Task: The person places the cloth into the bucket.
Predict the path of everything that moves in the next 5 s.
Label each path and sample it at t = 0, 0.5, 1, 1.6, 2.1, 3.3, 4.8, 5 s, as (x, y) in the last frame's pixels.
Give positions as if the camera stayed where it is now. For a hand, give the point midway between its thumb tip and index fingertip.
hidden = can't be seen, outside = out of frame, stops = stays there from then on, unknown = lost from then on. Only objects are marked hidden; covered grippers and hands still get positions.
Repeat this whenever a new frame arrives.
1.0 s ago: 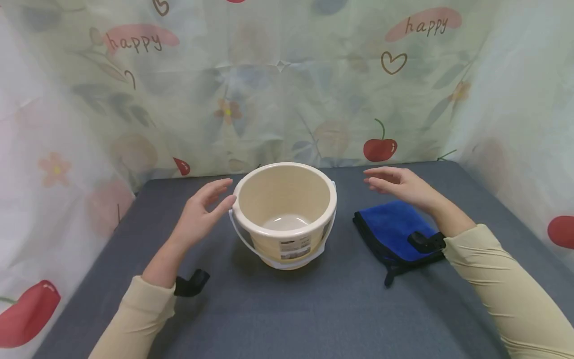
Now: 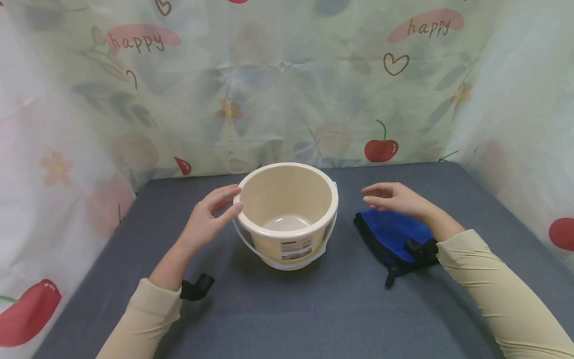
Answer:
right hand: (360, 196) (363, 205) (363, 211) (362, 216) (362, 220) (363, 225) (377, 203) (378, 199)

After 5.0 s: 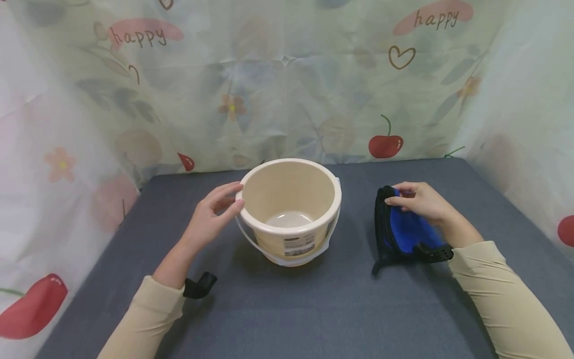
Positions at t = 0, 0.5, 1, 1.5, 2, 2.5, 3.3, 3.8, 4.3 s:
blue and black cloth: (401, 226) (395, 214) (387, 207) (388, 203) (389, 199) (390, 190) (388, 171) (381, 156) (371, 144)
right hand: (382, 196) (384, 188) (387, 180) (391, 176) (395, 170) (397, 161) (401, 138) (393, 123) (384, 110)

